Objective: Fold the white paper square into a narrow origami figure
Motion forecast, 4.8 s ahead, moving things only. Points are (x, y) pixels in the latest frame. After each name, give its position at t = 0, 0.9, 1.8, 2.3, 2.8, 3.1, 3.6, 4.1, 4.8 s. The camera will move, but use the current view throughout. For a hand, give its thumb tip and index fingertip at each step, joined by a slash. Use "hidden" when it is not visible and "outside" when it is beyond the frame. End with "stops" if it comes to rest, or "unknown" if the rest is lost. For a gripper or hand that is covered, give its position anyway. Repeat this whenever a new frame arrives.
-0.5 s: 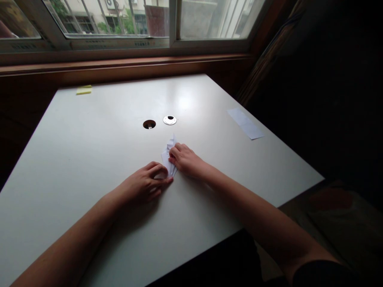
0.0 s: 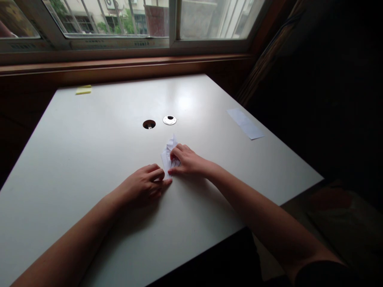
left hand: (162, 189)/(173, 183) (161, 189)/(173, 184) (164, 185)/(177, 179) (160, 184)/(175, 179) (158, 186)/(174, 180) (159, 186)/(175, 180) (159, 181)/(174, 171) (161, 178)/(171, 169) (165, 188)/(171, 180)
right hand: (170, 172)/(172, 160) (171, 163)/(170, 149) (172, 161)/(170, 149) (173, 158)/(172, 147) (171, 153)/(173, 146) (169, 149)/(173, 142) (169, 148)/(173, 141) (166, 152)/(167, 148) (164, 151)/(166, 148)

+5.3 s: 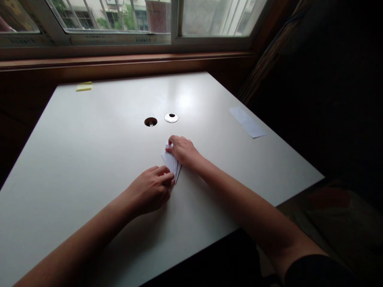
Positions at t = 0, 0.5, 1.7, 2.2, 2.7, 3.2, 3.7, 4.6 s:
folded white origami paper: (172, 159) (172, 160) (165, 154) (165, 153) (165, 153) (164, 153) (162, 156) (161, 162)
left hand: (172, 187)/(170, 189) (162, 186)/(172, 187) (167, 180)/(177, 169) (166, 181)/(177, 170) (164, 180)/(176, 170) (165, 180)/(176, 170) (163, 177)/(174, 166) (162, 170)/(167, 158)
right hand: (167, 148)/(169, 145) (167, 149)/(170, 146) (177, 166)/(172, 165) (174, 158)/(170, 156) (173, 156)/(169, 152) (171, 149)/(166, 145) (178, 165)/(172, 160) (177, 173)/(173, 170)

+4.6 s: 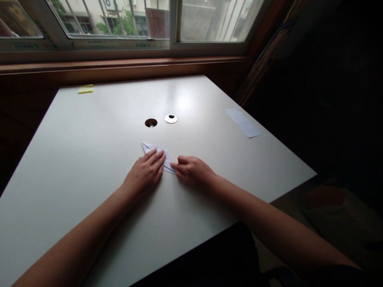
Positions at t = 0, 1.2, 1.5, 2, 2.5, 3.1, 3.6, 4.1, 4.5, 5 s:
folded white origami paper: (161, 160) (162, 163) (161, 166) (161, 169) (161, 169) (162, 170) (167, 168) (181, 167) stops
left hand: (162, 168)/(167, 157) (166, 171)/(170, 161) (166, 173)/(171, 166) (167, 173)/(165, 172) (166, 171)/(169, 168) (163, 169)/(172, 161) (157, 165)/(167, 161) (164, 175)/(178, 168) stops
right hand: (176, 171)/(172, 168) (192, 179)/(183, 172) (185, 181)/(176, 171) (192, 183)/(181, 179) (187, 188)/(178, 180) (174, 184)/(167, 178) (179, 181)/(171, 176) (194, 178)/(185, 173) (190, 178)/(180, 173) (185, 178)/(178, 172)

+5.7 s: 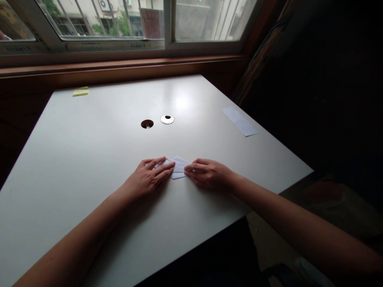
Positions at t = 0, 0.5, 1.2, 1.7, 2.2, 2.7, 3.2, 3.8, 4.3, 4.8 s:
folded white origami paper: (175, 167) (174, 167) (172, 167) (171, 167) (170, 167) (168, 168) stops
left hand: (165, 178)/(174, 171) (171, 181)/(179, 167) (171, 183)/(179, 169) (169, 181)/(177, 169) (169, 182)/(179, 171) (170, 181)/(177, 170) (166, 176)/(172, 169) (162, 173)/(168, 169) (160, 169)/(164, 167) (160, 169)/(160, 171)
right hand: (194, 177)/(185, 175) (192, 180)/(184, 177) (199, 183)/(194, 181) (202, 182)/(192, 174) (198, 185)/(188, 177) (198, 186)/(190, 180) (183, 178)/(177, 172) (179, 175)/(175, 169) (180, 167)/(178, 169) (174, 170)/(174, 168)

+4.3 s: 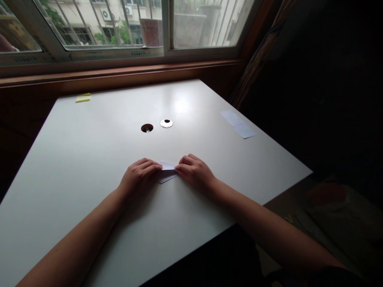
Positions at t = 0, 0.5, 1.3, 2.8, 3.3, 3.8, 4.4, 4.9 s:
right hand: (178, 170)/(177, 172) (172, 173)/(173, 171) (166, 177)/(168, 168) (166, 165)/(165, 166) (166, 165)/(168, 166) (164, 175)/(166, 170) (168, 171)/(167, 170) (169, 169)/(168, 169)

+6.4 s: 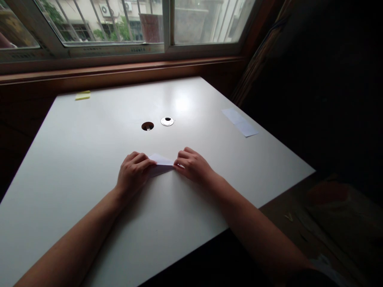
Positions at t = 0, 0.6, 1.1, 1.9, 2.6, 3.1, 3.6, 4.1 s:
left hand: (154, 164)/(156, 164) (153, 162)/(154, 160) (156, 166)/(155, 168) (156, 166)/(159, 162) (158, 169)/(164, 162) stops
right hand: (175, 165)/(177, 168) (178, 164)/(179, 166) (173, 167)/(174, 169) (174, 164)/(167, 159) (173, 166)/(168, 163) (172, 169)/(164, 164) (170, 170)/(163, 165) (171, 165)/(167, 162)

